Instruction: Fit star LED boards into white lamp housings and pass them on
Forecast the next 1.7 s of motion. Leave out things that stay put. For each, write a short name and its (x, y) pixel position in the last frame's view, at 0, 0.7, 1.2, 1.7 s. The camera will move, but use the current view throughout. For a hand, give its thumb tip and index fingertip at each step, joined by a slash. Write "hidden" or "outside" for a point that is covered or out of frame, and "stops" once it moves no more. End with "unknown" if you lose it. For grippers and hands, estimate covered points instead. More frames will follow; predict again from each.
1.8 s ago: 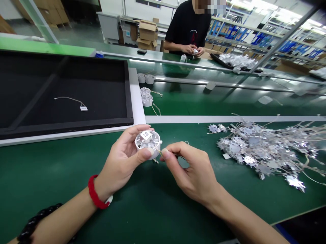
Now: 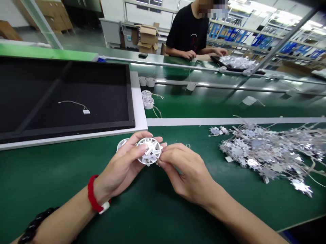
white round lamp housing with star LED board and wire: (149, 151) (147, 153) (154, 159) (177, 125)
left hand: (150, 142)/(153, 137) (154, 146)/(147, 139) (157, 150)/(152, 132) (145, 148)/(148, 140)
right hand: (162, 162)/(159, 168) (163, 161)/(162, 168) (157, 169)/(155, 150) (176, 130)/(180, 118)

